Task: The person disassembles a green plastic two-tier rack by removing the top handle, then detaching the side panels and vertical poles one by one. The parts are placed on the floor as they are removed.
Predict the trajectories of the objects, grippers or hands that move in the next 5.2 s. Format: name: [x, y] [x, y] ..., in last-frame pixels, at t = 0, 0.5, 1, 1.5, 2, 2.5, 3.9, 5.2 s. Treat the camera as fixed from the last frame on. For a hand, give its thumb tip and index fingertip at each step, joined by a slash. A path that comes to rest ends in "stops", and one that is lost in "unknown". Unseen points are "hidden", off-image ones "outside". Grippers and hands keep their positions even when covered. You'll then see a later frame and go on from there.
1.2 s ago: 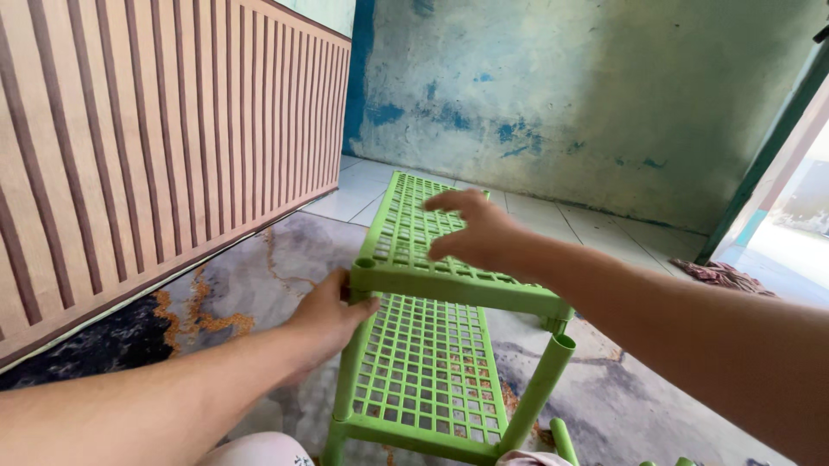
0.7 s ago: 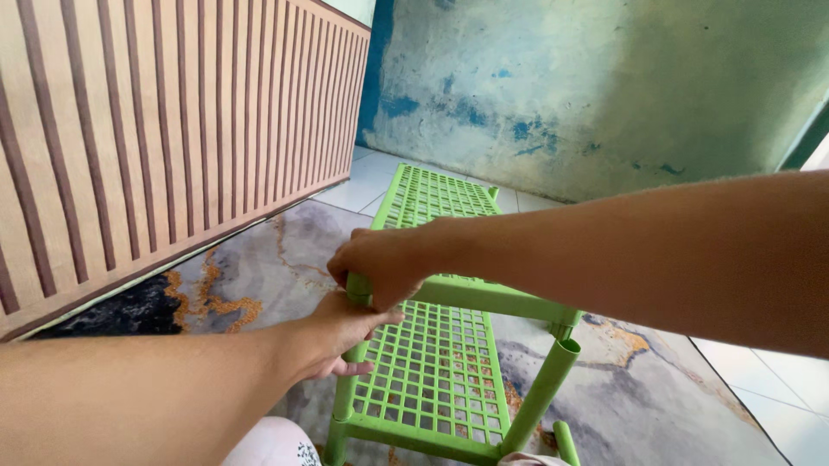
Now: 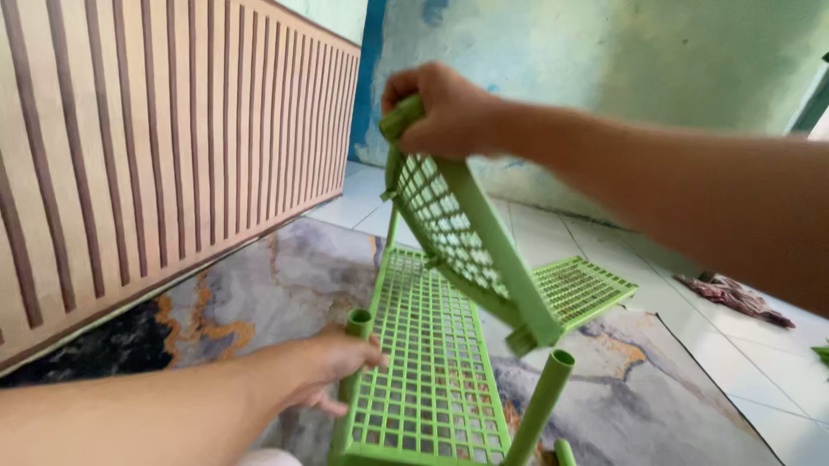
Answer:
green plastic lattice shelf panel: [460, 233] [443, 360] [431, 316] [425, 255] [502, 236] [598, 272] [607, 448] [607, 448]
green plastic rack base with legs: [425, 356] [425, 356] [425, 356] [425, 356] [425, 356] [425, 356] [459, 374] [423, 321]
green plastic pole: [352, 369] [352, 369] [352, 369] [352, 369] [352, 369] [352, 369] [432, 324] [498, 277]
green plastic pole: [540, 408] [540, 408] [540, 408] [540, 408] [540, 408] [540, 408] [634, 384] [681, 375]
left hand: [386, 360]/[379, 360] [405, 244]/[398, 265] [449, 310]/[425, 306] [357, 236]/[362, 244] [402, 194]/[411, 232] [389, 337]/[382, 339] [401, 433]/[379, 362] [473, 361]/[421, 332]
right hand: [418, 149]/[406, 132] [383, 335]/[360, 293] [471, 353]/[464, 354] [503, 346]/[506, 373] [598, 291]/[582, 331] [644, 293]/[637, 313] [431, 267]/[424, 285] [457, 240]/[459, 271]

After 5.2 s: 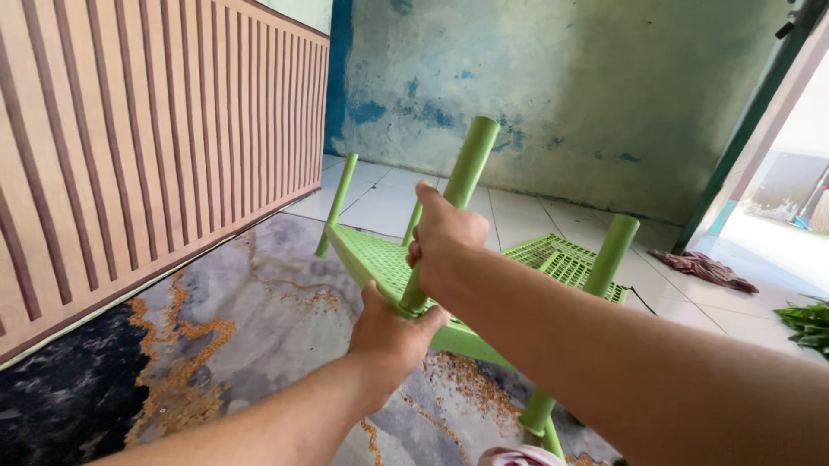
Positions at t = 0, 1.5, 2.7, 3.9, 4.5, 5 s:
green plastic rack base with legs: [395, 278] [463, 309] [386, 279] [318, 262] [324, 249] [325, 253]
green plastic pole: [449, 211] [428, 198] [558, 414] stops
green plastic pole: [601, 272] [615, 251] [520, 254] [437, 227] [452, 220] [444, 199]
left hand: [443, 311]/[394, 289] [443, 300]/[399, 289] [330, 276]/[303, 257] [358, 282]/[305, 292] [360, 264]/[314, 280] [325, 268]/[326, 276]
right hand: [425, 196]/[428, 226] [402, 193]/[439, 206] [510, 247]/[507, 263] [405, 192]/[428, 215] [417, 206]/[442, 223] [414, 174]/[430, 201]

